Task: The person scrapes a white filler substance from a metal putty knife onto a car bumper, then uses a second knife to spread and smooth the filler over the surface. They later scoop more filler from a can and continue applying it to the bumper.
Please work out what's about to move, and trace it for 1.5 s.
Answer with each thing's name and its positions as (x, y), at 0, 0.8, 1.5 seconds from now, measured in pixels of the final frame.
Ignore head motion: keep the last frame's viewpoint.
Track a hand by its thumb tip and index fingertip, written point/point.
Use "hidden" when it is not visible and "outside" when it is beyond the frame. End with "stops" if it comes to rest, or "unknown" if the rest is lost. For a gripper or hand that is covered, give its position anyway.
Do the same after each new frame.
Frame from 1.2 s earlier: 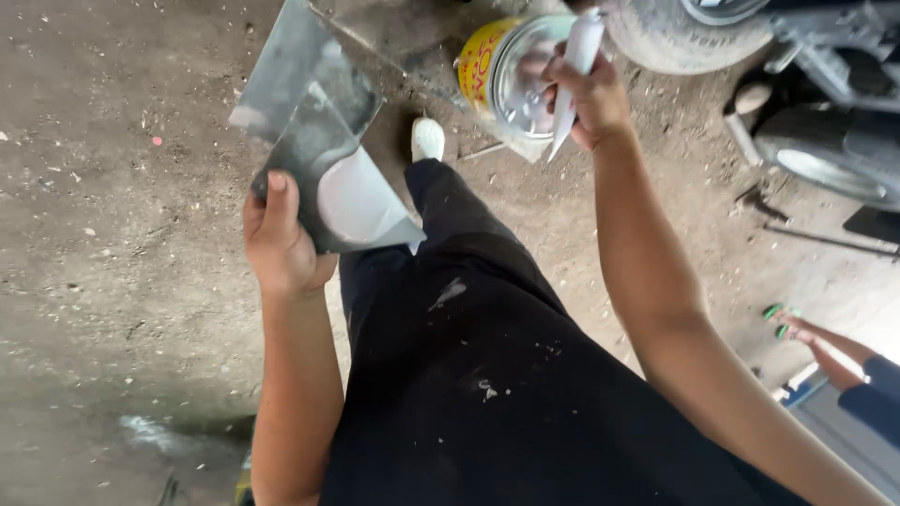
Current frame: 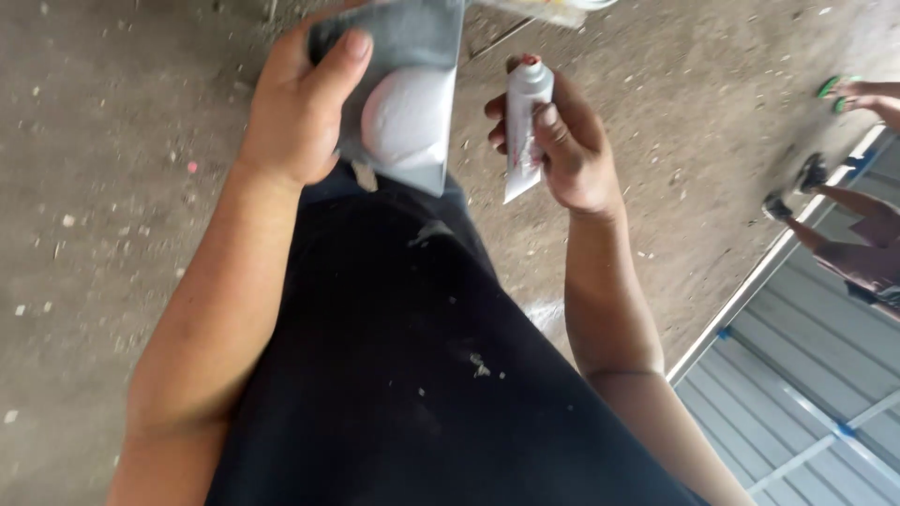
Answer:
metal putty knives with filler: (405, 77) (400, 57) (381, 77)
white hardener tube with red tip: (526, 126) (523, 58) (496, 71)
right hand: (544, 114)/(516, 72) (515, 75)/(519, 15) (475, 83)/(492, 34)

